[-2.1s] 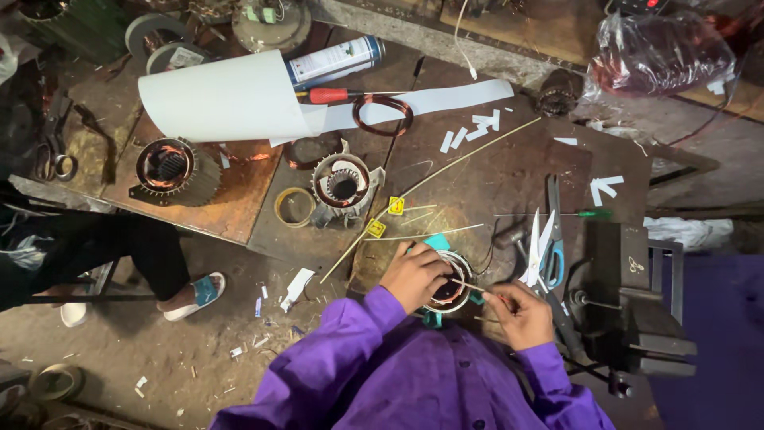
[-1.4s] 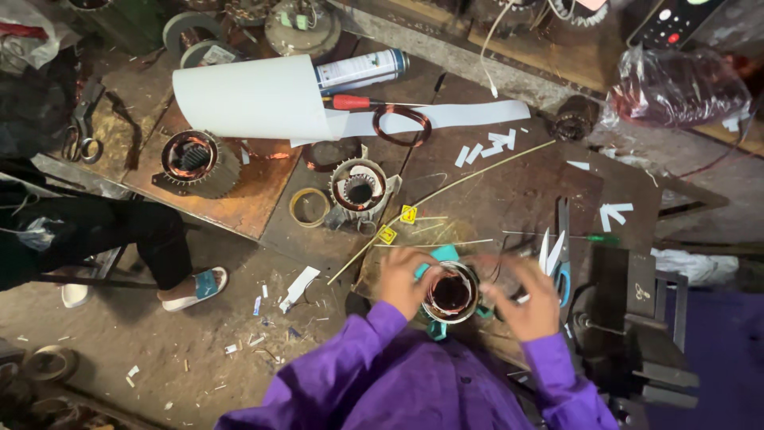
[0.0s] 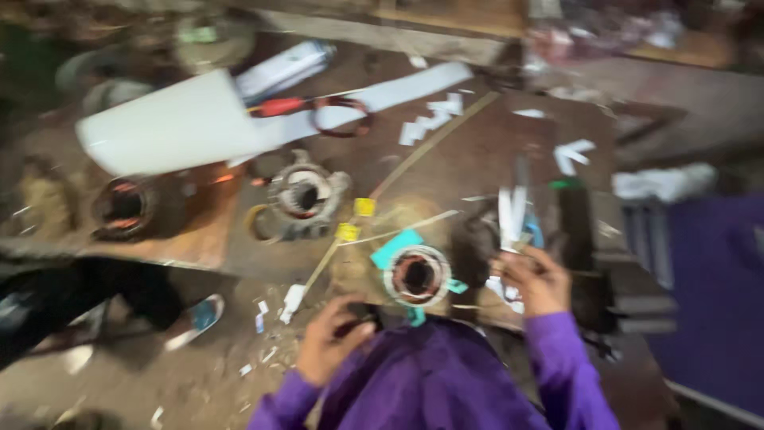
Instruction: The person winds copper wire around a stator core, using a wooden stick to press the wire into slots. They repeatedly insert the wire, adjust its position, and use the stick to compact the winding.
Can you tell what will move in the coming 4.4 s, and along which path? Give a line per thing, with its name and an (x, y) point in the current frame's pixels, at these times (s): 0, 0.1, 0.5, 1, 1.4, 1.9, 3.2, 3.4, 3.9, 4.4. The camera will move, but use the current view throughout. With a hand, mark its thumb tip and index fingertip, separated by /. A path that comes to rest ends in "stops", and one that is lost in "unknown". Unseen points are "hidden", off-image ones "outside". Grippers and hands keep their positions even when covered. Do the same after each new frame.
short thin tan stick: (511, 253) (495, 253) (488, 248) (501, 239) (484, 239) (447, 275) (456, 299) (459, 295) (464, 298) (465, 299)
left hand: (371, 327)/(367, 303) (378, 328)/(389, 311) (444, 280)/(441, 272) (444, 276)/(438, 272) (451, 278)/(445, 270) (446, 301)/(439, 271) (438, 306)/(440, 297) stops
right hand: (510, 260)/(511, 250) (505, 260)/(502, 250) (491, 255)/(491, 250) (495, 246)/(504, 239) (472, 249)/(479, 248) (441, 285)/(447, 278) (467, 304)/(469, 298) (471, 300)/(473, 289) (468, 304)/(467, 291) (465, 307)/(467, 294)

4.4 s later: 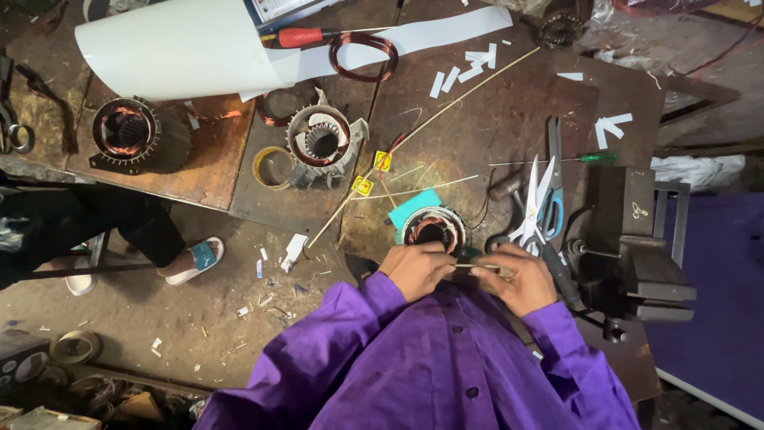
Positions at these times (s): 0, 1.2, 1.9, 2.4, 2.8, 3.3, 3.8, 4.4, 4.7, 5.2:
short thin tan stick: hidden hidden hidden hidden hidden hidden hidden hidden (408, 165) (470, 184)
left hand: (449, 271)/(451, 265) (448, 272)/(448, 267) (446, 272)/(445, 270) (446, 271)/(444, 270) (445, 271)/(449, 250) (411, 244)/(404, 237) (434, 223)/(428, 213) (412, 217)/(410, 193) (418, 224)/(439, 222) (441, 226)/(456, 227)
right hand: (476, 273)/(479, 261) (475, 275)/(478, 262) (474, 280)/(477, 267) (472, 276)/(479, 268) (473, 272)/(478, 262) (503, 218)/(501, 212) (458, 227)/(461, 218) (436, 134)/(427, 152) (403, 171)/(394, 147) (492, 185)/(490, 177)

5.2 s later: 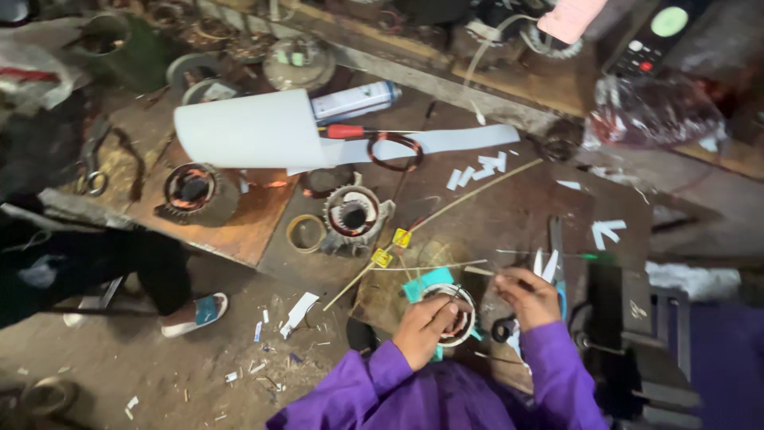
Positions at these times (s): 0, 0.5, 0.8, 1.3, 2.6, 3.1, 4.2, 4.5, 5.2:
short thin tan stick: (480, 271) (515, 294) (515, 295) (518, 296) (513, 308) (507, 315) (476, 342) (480, 324) (485, 325)
left hand: (454, 306)/(467, 309) (479, 320)/(477, 329) (477, 319)/(479, 330) (481, 322)/(476, 331) (494, 329)/(493, 328) (509, 333)/(507, 305) (450, 317)/(450, 303) (461, 313)/(460, 306) (460, 324)/(470, 318)
right hand: (500, 274)/(499, 267) (527, 296)/(538, 284) (526, 295)/(537, 283) (527, 295)/(537, 283) (509, 320)/(505, 318) (498, 330)/(503, 321) (486, 343)/(475, 337) (493, 336)/(486, 331) (487, 333)/(492, 325)

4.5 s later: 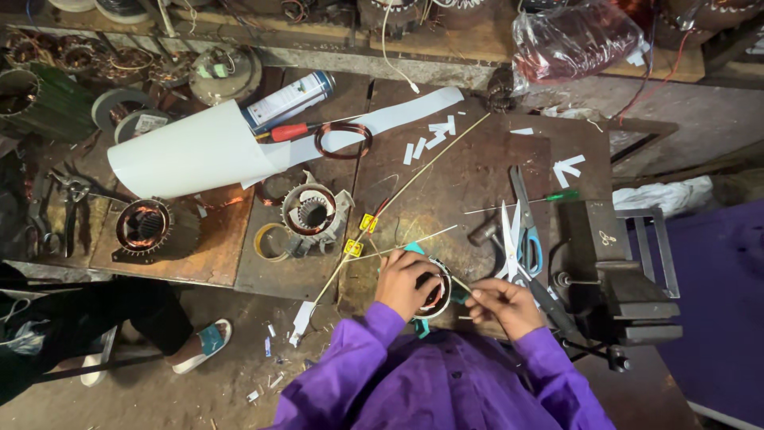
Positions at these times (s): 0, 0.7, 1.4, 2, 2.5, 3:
left hand: (438, 280)/(436, 274) (440, 291)/(448, 283) (442, 290)/(449, 280) (443, 289)/(448, 273) (444, 290)/(444, 279) (428, 271)/(422, 267)
right hand: (477, 295)/(471, 291) (469, 293)/(474, 284) (468, 288)/(467, 295) (473, 295)/(476, 295) (470, 293)/(473, 288) (529, 289)/(521, 296)

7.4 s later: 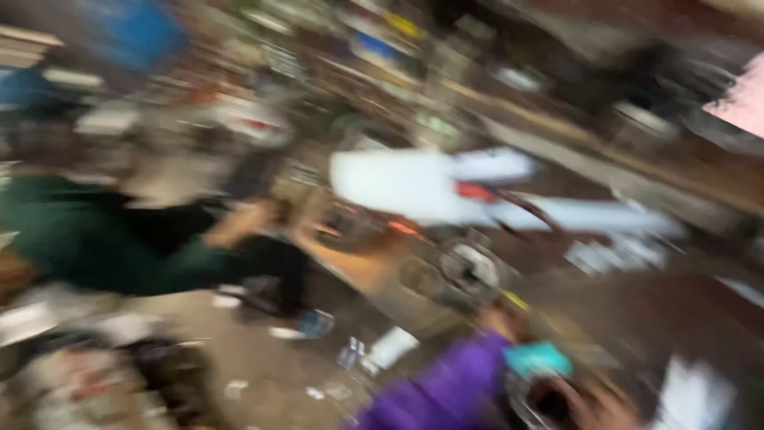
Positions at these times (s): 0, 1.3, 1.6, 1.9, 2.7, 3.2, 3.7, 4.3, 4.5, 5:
copper-wound stator in teal housing: hidden (553, 410) (551, 407) (569, 420) stops
left hand: (537, 291)/(540, 295) (536, 324)/(518, 301) (549, 377)/(531, 334) (509, 390)/(502, 377) outside/(487, 408) outside outside/(521, 418) (540, 426)/(541, 410) (537, 409)/(533, 407) (539, 389)/(537, 384)

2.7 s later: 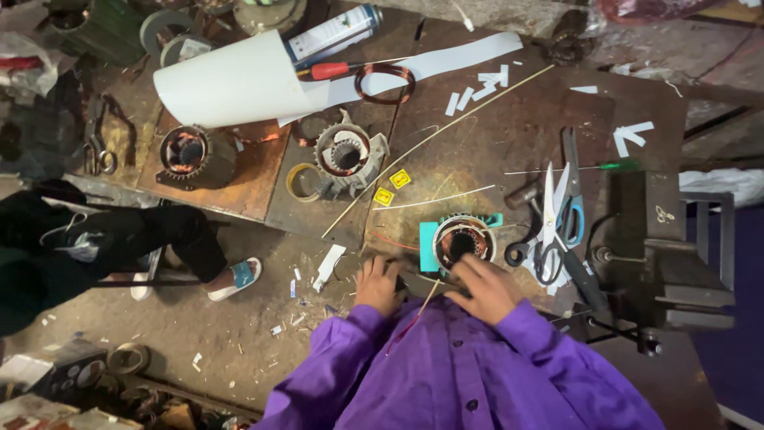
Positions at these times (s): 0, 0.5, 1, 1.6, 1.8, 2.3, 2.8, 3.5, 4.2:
red lead wire with tan sleeve: (417, 318) (417, 318) (417, 318) (417, 318) (417, 318) (417, 318) (489, 187) (456, 247) (452, 248)
left hand: (403, 290)/(401, 268) (414, 308)/(412, 300) (418, 276)/(418, 261) (431, 260)/(429, 247) (427, 247)/(424, 247) (429, 231)/(428, 229) (428, 232)/(428, 227) (416, 258)/(415, 253) (421, 257)/(424, 252)
right hand: (448, 297)/(451, 272) (481, 240)/(495, 232) (453, 277)/(454, 272) (449, 279)/(452, 271) (455, 272)/(464, 251) (556, 251)/(567, 256) (486, 175)/(512, 169) (473, 256)/(481, 251) (461, 255)/(474, 259)

